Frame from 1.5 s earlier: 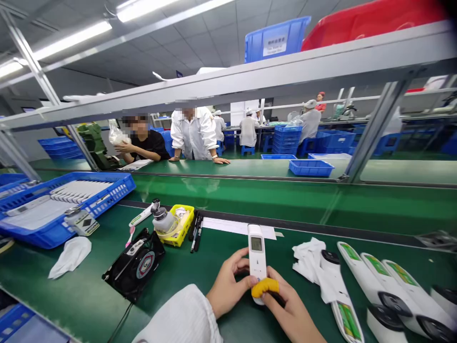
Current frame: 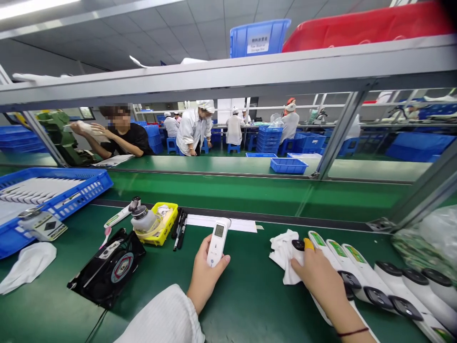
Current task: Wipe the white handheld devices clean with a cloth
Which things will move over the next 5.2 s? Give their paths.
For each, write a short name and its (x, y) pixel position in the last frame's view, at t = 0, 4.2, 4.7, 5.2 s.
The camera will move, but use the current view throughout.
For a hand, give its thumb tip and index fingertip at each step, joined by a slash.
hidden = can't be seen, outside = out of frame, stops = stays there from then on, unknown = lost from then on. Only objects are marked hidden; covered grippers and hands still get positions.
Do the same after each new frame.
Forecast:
white handheld thermometer: (218, 242) (240, 276) stops
white handheld thermometer: (308, 276) (267, 289) stops
left hand: (228, 254)/(216, 237) (222, 270)/(222, 258) (219, 254)/(222, 248) (149, 283)/(209, 202)

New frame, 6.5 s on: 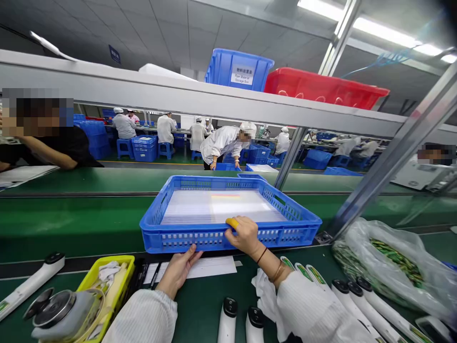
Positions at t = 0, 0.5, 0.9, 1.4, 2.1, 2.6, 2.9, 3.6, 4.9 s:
white handheld thermometer: (227, 326) (227, 326) (227, 326) (227, 326) (227, 326) (227, 326) (227, 326) outside outside
white handheld thermometer: (255, 330) (255, 330) (255, 330) (255, 330) (255, 330) (255, 330) (255, 330) outside outside
white cleaning cloth: (266, 293) (266, 293) (266, 293) (266, 293) (266, 293) (266, 293) (266, 293) (266, 293) outside
blue plastic tray with white liner: (228, 213) (219, 212) (223, 215) (218, 230) (229, 217) (215, 219) (209, 218) (218, 246) (218, 246)
left hand: (197, 245)/(195, 244) (201, 244)/(201, 243) (216, 264)/(219, 258) outside/(217, 305) outside/(222, 308) outside/(224, 306) outside/(221, 304) outside/(200, 308) outside
right hand: (224, 225)/(226, 223) (223, 228)/(227, 225) (230, 242)/(226, 229) (244, 326)/(251, 308) (238, 232)/(243, 230) (221, 235)/(227, 234) (217, 236)/(221, 233) (220, 335)/(224, 311) outside

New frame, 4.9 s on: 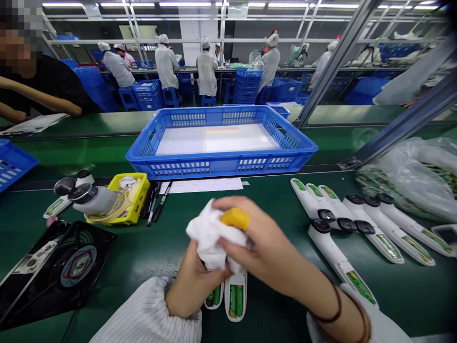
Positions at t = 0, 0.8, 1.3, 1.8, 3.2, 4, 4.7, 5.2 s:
white handheld thermometer: (215, 284) (212, 264) (211, 259) (208, 255) (208, 270) (204, 264) (197, 258) (181, 234)
white handheld thermometer: (236, 284) (234, 271) (233, 268) (230, 263) (231, 282) (228, 276) (221, 268) (206, 226)
white cleaning cloth: (213, 235) (220, 221) (239, 235) (238, 225) (227, 240) (253, 237) (253, 209) (246, 216)
left hand: (238, 258)/(217, 221) (238, 261)/(221, 222) (234, 258)/(214, 217) (234, 262)/(214, 216) (238, 262)/(223, 221) (234, 261)/(214, 221) (220, 247)/(206, 221) (180, 215)/(180, 195)
right hand: (227, 230)/(222, 229) (219, 213)/(229, 230) (236, 220)/(227, 221) (231, 218)/(236, 224) (226, 231)/(216, 220) (250, 222)/(232, 219) (263, 193)/(260, 210) (202, 248)/(200, 244)

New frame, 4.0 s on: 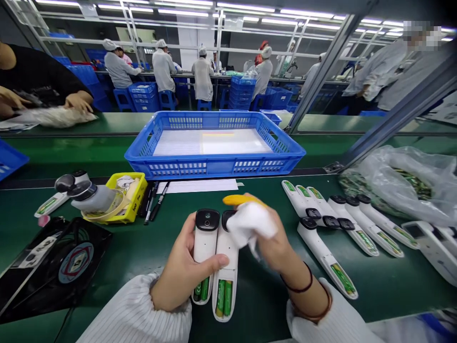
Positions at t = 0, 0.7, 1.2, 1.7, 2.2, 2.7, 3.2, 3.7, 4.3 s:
white handheld thermometer: (204, 255) (197, 250) (182, 228) (187, 228) (185, 233) (173, 228) (80, 303) hidden hidden
white handheld thermometer: (226, 267) (219, 260) (203, 222) (226, 210) (221, 216) (209, 236) (119, 299) outside hidden
white cleaning cloth: (250, 225) (249, 205) (243, 210) (243, 210) (243, 210) (243, 210) (225, 208) (62, 194) hidden
left hand: (232, 250)/(213, 217) (219, 238)/(206, 217) (182, 210)/(180, 193) (180, 210)/(189, 199) (180, 214)/(195, 208) (199, 225)/(185, 199) (78, 277)/(104, 250) unknown
right hand: (247, 214)/(230, 214) (257, 190)/(254, 207) (202, 240)/(200, 238) (218, 226)/(211, 225) (229, 210)/(209, 229) (214, 222)/(211, 282) (224, 210)/(229, 208) (64, 187)/(73, 189) unknown

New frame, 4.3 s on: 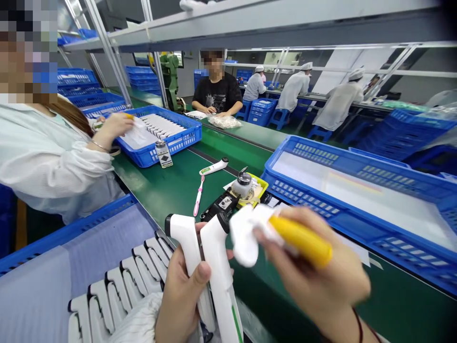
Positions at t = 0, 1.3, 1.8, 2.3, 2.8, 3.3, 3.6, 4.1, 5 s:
white handheld thermometer: (191, 265) (227, 279) (237, 272) (237, 260) (341, 270) (348, 275) (362, 281) (374, 285) (367, 284)
white handheld thermometer: (221, 278) (263, 318) (268, 317) (268, 294) (385, 316) (417, 317) (411, 314) (402, 306) (390, 310)
white cleaning cloth: (250, 232) (261, 263) (261, 251) (308, 289) (346, 246) stops
left hand: (213, 255)/(203, 230) (255, 277)/(232, 243) (266, 276)/(246, 246) (267, 256)/(239, 225) (393, 286)/(356, 251) (363, 270)/(355, 253) (393, 288)/(348, 249) (373, 272)/(391, 275) (367, 271)/(382, 278)
right hand: (255, 225)/(257, 220) (292, 278)/(287, 281) (281, 265)/(277, 269) (316, 275)/(306, 275) outside/(352, 317) (424, 331)/(386, 307) (426, 328)/(386, 310) (419, 340)/(386, 297) outside/(370, 289)

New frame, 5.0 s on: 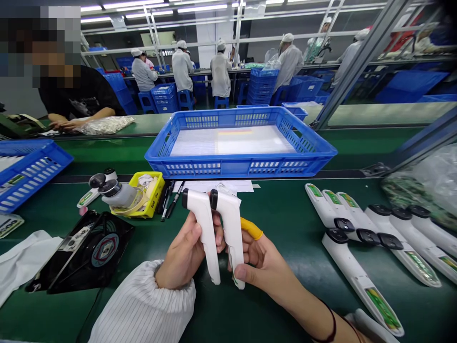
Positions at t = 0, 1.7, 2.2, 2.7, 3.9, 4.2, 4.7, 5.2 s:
white handheld thermometer: (205, 232) (219, 236) (211, 238) (205, 240) (209, 238) (203, 237) (135, 293) outside
white handheld thermometer: (232, 235) (245, 236) (239, 219) (224, 236) (226, 234) (219, 230) (162, 274) outside
white cleaning cloth: (226, 190) (226, 190) (226, 190) (226, 190) (226, 190) (226, 190) (157, 184) (105, 180)
left hand: (203, 219)/(216, 215) (225, 238)/(227, 224) unknown
right hand: (236, 270)/(226, 224) (224, 251)/(227, 241) (159, 259)/(168, 233) (218, 267)/(210, 237) unknown

